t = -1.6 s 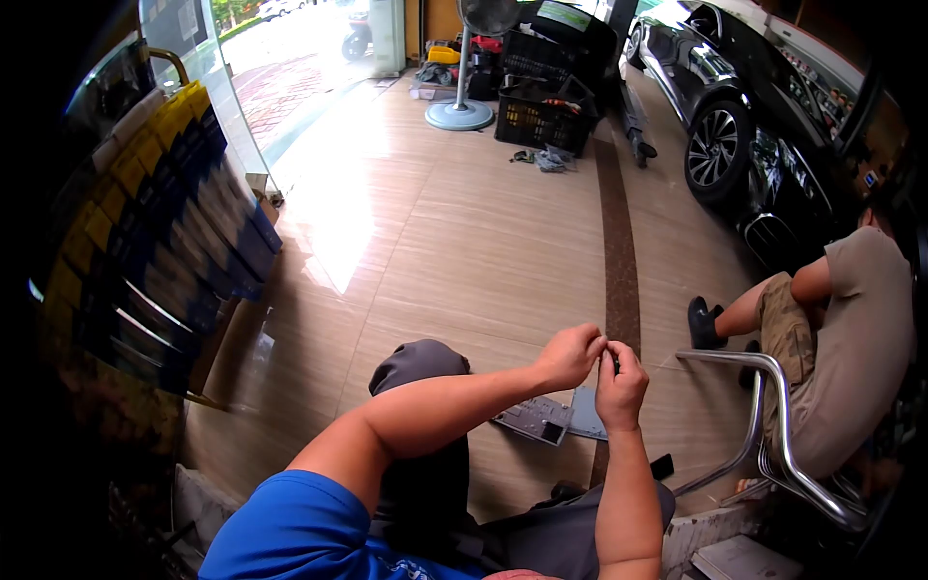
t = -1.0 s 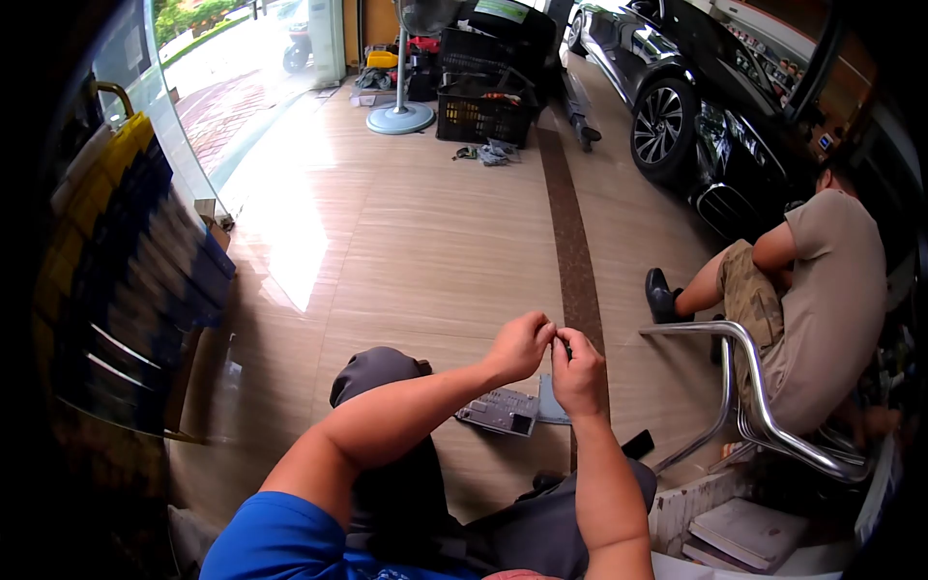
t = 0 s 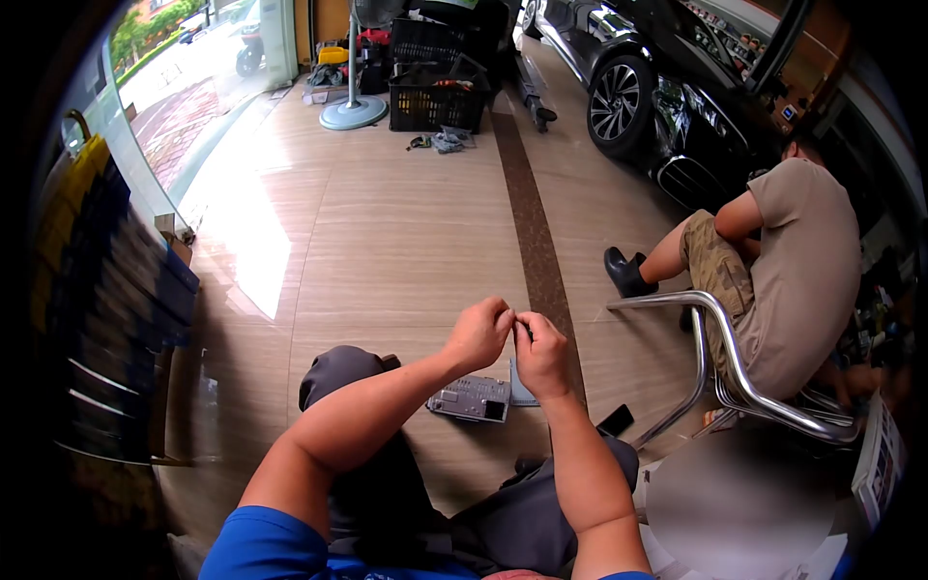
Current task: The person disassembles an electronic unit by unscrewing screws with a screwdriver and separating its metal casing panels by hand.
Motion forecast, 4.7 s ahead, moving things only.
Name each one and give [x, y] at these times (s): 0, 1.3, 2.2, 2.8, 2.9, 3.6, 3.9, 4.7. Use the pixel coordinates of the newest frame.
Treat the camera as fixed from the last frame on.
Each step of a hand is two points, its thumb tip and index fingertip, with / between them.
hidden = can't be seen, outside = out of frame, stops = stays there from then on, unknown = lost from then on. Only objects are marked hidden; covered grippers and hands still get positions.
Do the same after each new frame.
small green and black screwdriver: [526, 331] [545, 362] hidden hidden hidden hidden hidden [507, 391]
left hand: [511, 311]/[505, 317] [465, 380]/[466, 363] [467, 385]/[464, 369] [469, 376]/[467, 362] [468, 376]/[469, 361] [462, 366]/[459, 356] [451, 373]/[446, 363] [448, 391]/[445, 378]
right hand: [519, 323]/[519, 316] [535, 355]/[538, 354] [534, 403]/[539, 402] [538, 399]/[541, 399] [537, 400]/[540, 400] [540, 394]/[544, 394] [547, 381]/[551, 375] [491, 391]/[498, 387]

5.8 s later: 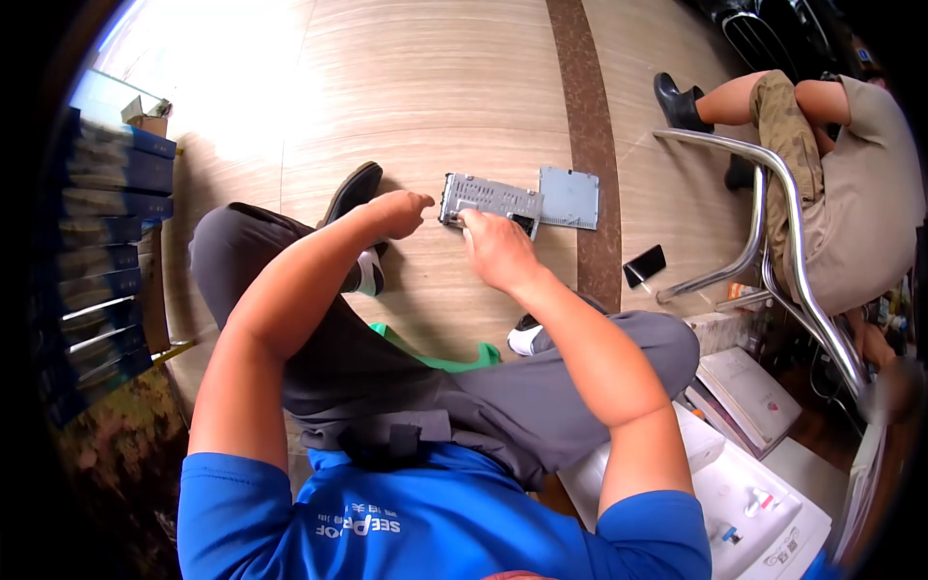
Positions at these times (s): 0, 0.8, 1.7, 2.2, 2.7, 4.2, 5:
small green and black screwdriver: [463, 219] [455, 214] [454, 213] [448, 212] [443, 211] [450, 208] [448, 216]
left hand: [419, 221]/[432, 204] [425, 216]/[445, 210] [423, 220]/[445, 214] [425, 221]/[444, 218] [426, 219]/[436, 220] [432, 222]/[441, 220] [439, 223]/[442, 220]
right hand: [466, 231]/[466, 220] [458, 221]/[462, 211] [458, 218]/[468, 216] [453, 215]/[460, 212] [448, 218]/[444, 207] [450, 217]/[453, 210] [446, 224]/[444, 217]

